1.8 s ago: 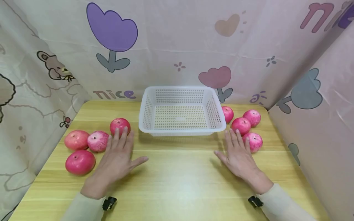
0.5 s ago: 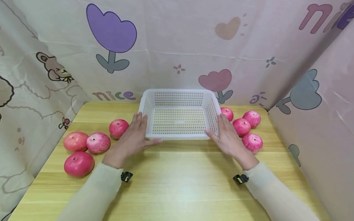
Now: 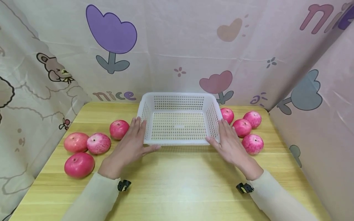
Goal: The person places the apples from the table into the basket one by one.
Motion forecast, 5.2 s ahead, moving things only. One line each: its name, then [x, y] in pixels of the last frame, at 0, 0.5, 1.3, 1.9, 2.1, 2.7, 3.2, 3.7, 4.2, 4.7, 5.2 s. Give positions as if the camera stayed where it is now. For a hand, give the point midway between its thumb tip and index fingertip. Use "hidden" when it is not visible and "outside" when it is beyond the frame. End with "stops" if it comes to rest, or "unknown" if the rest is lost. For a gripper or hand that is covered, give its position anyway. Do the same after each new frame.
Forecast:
white plastic basket: [179, 120] [179, 124] [179, 129] [180, 132] [180, 134] [180, 136] [179, 136] [180, 136] [180, 139] stops

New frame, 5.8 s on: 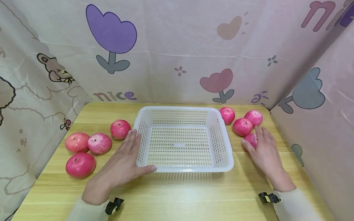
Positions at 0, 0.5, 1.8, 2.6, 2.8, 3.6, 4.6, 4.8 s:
mottled pink apple: [252, 142] [251, 142] [250, 136] [224, 112] [208, 108] [167, 115] [156, 128] [156, 128]
right hand: [248, 134] [248, 140] [247, 134] [219, 110] [203, 106] [159, 115] [148, 129] [148, 129]

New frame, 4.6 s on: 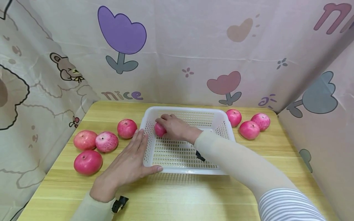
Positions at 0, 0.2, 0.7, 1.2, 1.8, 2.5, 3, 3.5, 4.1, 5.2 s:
right hand: [154, 129] [154, 129] [154, 129] [155, 128] [155, 128] [155, 128] [158, 125] [169, 118] [196, 113] [244, 124]

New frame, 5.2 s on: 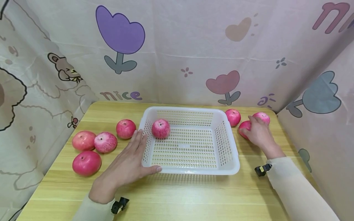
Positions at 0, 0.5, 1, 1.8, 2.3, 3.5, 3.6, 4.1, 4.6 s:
pinkish-red apple: [247, 129] [246, 129] [244, 131] [245, 130] [245, 123] [200, 116] [197, 118] [187, 127] [184, 130]
right hand: [243, 124] [243, 127] [241, 129] [242, 127] [242, 120] [193, 116] [191, 118] [179, 127] [176, 130]

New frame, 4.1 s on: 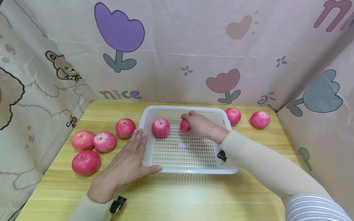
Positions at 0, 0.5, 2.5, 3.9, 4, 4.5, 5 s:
right hand: [180, 126] [176, 129] [178, 129] [180, 127] [181, 126] [192, 117] [218, 105]

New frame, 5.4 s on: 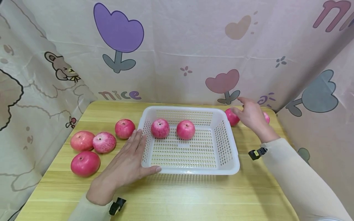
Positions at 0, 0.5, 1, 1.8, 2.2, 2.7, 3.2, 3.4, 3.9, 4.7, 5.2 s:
pinkish-red apple: [232, 117] [232, 117] [231, 115] [232, 116] [233, 116] [236, 115] [240, 109] [238, 104] [217, 109] [208, 125] [207, 128]
right hand: [232, 103] [230, 107] [227, 110] [229, 113] [229, 114] [233, 113] [237, 106] [233, 102] [214, 108] [202, 125] [201, 128]

